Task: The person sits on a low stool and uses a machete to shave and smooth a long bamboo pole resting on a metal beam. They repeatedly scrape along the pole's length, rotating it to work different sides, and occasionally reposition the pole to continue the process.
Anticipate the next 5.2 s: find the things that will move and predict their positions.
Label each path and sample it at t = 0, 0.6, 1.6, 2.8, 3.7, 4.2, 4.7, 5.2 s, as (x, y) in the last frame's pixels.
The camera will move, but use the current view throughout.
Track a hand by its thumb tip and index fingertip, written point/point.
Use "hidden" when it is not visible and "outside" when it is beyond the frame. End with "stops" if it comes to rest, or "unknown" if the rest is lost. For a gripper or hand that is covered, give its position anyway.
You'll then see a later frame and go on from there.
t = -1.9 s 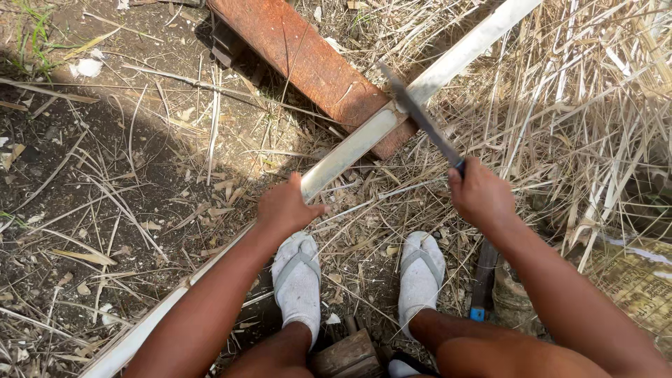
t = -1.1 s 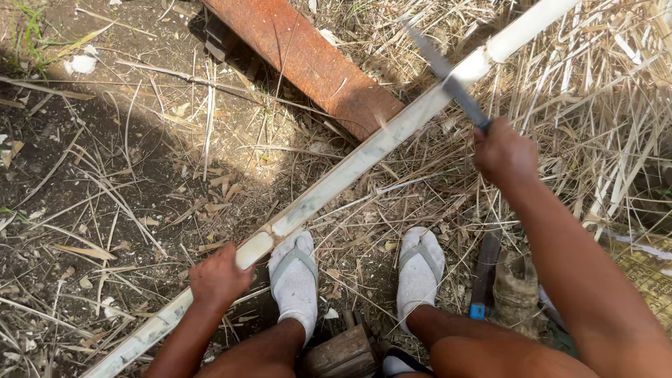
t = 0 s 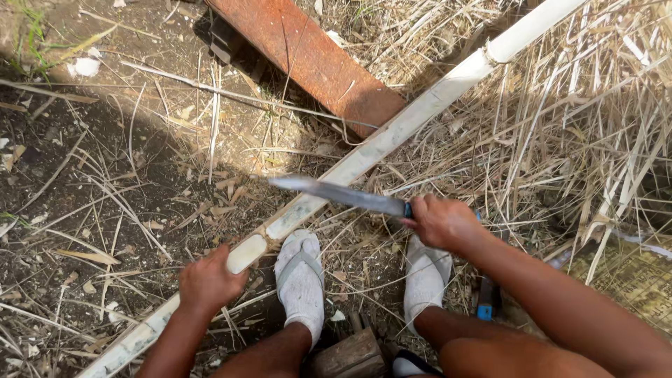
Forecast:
long split bamboo pole: (336, 178) (323, 193) (302, 188) (314, 184) (302, 189) (310, 185) (321, 188) (319, 187)
machete with dark handle: (357, 200) (432, 105) (482, 85) (537, 74) (359, 184) (462, 106) (393, 153) (389, 149)
left hand: (247, 272)/(229, 253) (245, 276)/(229, 256) (244, 266)/(228, 245) (222, 277)/(212, 268) (237, 256)/(228, 250) (179, 300)/(173, 292) (252, 260)/(232, 251) (223, 273)/(213, 271)
right hand: (402, 216)/(424, 206) (449, 156)/(466, 167) (503, 140)/(529, 137) (549, 124)/(571, 140) (411, 197)/(434, 198) (501, 145)/(525, 159) (429, 189)/(442, 195) (441, 175)/(459, 182)

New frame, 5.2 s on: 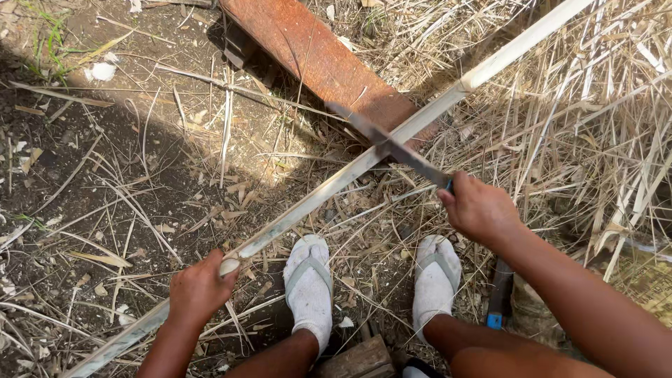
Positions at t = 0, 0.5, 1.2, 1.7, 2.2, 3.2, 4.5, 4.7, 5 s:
long split bamboo pole: (328, 189) (327, 188) (319, 192) (309, 193) (280, 185) (368, 230) hidden hidden hidden
machete with dark handle: (399, 152) (411, 157) (500, 104) (437, 130) (505, 102) (392, 131) outside stops
left hand: (230, 271)/(221, 269) (240, 253)/(233, 252) (202, 274)/(196, 273) (207, 261)/(199, 256) (214, 262)/(192, 228) (292, 249)/(278, 227) (346, 377)/(331, 335) outside/(276, 338) (289, 353)/(273, 319)
right hand: (451, 179)/(469, 187) (446, 197)/(461, 205) (518, 153)/(533, 171) (483, 166)/(504, 177) (511, 158)/(528, 173) (430, 188)/(437, 153) unknown

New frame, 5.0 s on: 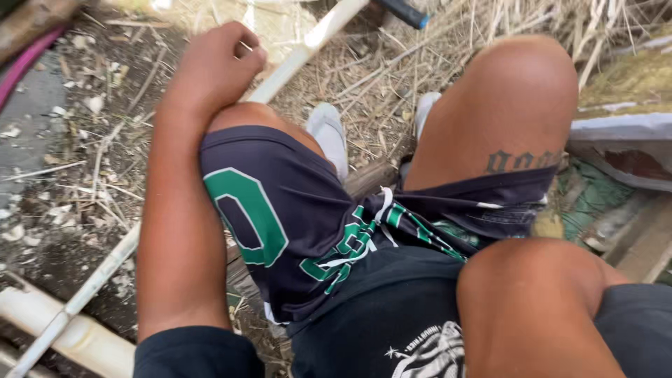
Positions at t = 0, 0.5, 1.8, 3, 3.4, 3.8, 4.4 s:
long split bamboo pole: (284, 73) (284, 73) (222, 79) outside (308, 11) (304, 19) (303, 13)
machete with dark handle: (394, 5) (394, 5) (394, 5) outside outside outside outside
left hand: (269, 56)/(258, 49) (258, 51)/(249, 45) (296, 59)/(283, 44) (275, 80)/(264, 76) (268, 95)/(255, 88) (267, 90)/(255, 90) (265, 87)/(252, 82)
right hand: (497, 261)/(500, 237) (501, 268)/(507, 253) outside (384, 16)/(401, 14) outside (392, 2)/(411, 7) outside

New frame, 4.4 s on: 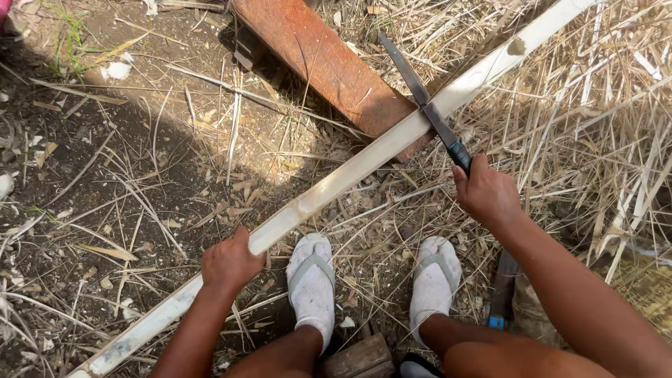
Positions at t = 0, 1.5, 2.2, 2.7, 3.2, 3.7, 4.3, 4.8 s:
long split bamboo pole: (328, 189) (339, 178) (339, 186) (324, 200) (321, 202) (299, 217) (277, 231) (293, 206)
machete with dark handle: (430, 112) (383, 157) (464, 100) (446, 108) (429, 121) (350, 207) (572, 57) (451, 108)
left hand: (263, 247)/(246, 236) (244, 266)/(231, 256) (251, 260)/(236, 242) (247, 270)/(233, 257) (258, 267)/(242, 260) (245, 276)/(225, 261) (237, 278)/(225, 262) (262, 251)/(247, 248)
right hand: (450, 167)/(470, 173) (450, 175)/(466, 181) (478, 153)/(493, 160) (471, 160)/(486, 167) (450, 179)/(464, 188) (420, 204)/(434, 195) (554, 125)/(571, 141) (465, 176)/(484, 177)

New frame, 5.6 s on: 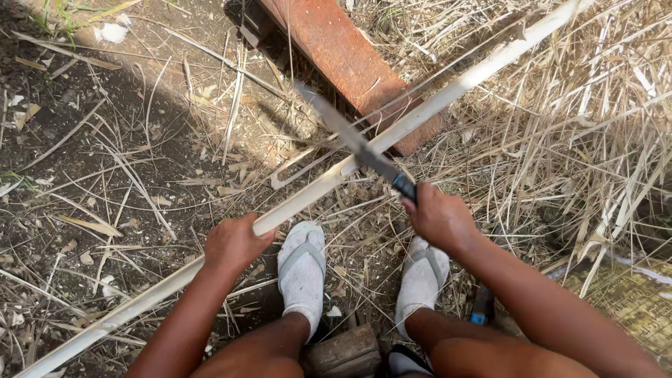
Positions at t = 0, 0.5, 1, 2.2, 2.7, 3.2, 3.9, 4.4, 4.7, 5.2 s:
long split bamboo pole: (304, 197) (311, 196) (293, 214) (306, 200) (318, 196) (299, 201) (337, 190) (372, 169) (381, 173) (367, 173)
machete with dark handle: (362, 149) (359, 179) (512, 83) (436, 114) (458, 108) (570, 88) (389, 173) (407, 156) (425, 152) (461, 132)
left hand: (275, 237)/(257, 232) (238, 262)/(217, 252) (207, 282)/(186, 266) (275, 228)/(264, 231) (226, 270)/(214, 269) (231, 254)/(216, 239) (309, 221)/(288, 224) (287, 235)/(272, 232) (269, 253)/(256, 246) (245, 266)/(234, 259)
right hand: (401, 208)/(417, 204) (432, 190)/(451, 188) (519, 135)/(539, 148) (443, 183)/(464, 192) (467, 173)/(487, 185) (561, 147)/(578, 165) (425, 225)/(438, 218) (428, 207)/(441, 204) (441, 205)/(453, 203) (474, 188)/(481, 196)

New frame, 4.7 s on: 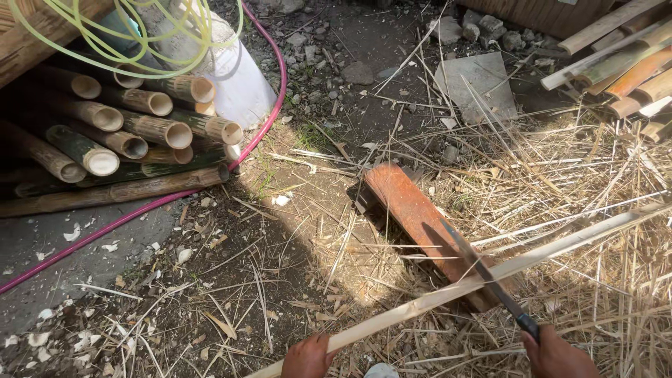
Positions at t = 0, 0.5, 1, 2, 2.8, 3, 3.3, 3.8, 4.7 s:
long split bamboo pole: (446, 294) (434, 294) (426, 295) (449, 287) (436, 293) (438, 284) (397, 292) (383, 296) (342, 252)
machete with dark handle: (491, 283) (526, 268) (599, 245) (431, 316) (452, 302) (514, 262) (520, 248) (432, 305) (606, 263)
left hand: (338, 352)/(328, 343) (314, 362)/(307, 352) (293, 366)/(289, 353) (385, 331)/(370, 335) (344, 339)/(331, 343) (316, 343)/(306, 349) (291, 348)/(283, 355) (352, 320)/(346, 308) (304, 287)/(294, 287)
right hand: (514, 341)/(529, 343) (549, 327)/(562, 340) (597, 298)/(616, 309) (474, 360)/(488, 354) (499, 337)/(517, 344) (534, 315)/(552, 328) (541, 303)/(561, 314) (479, 334)/(499, 334) (609, 304)/(602, 321)

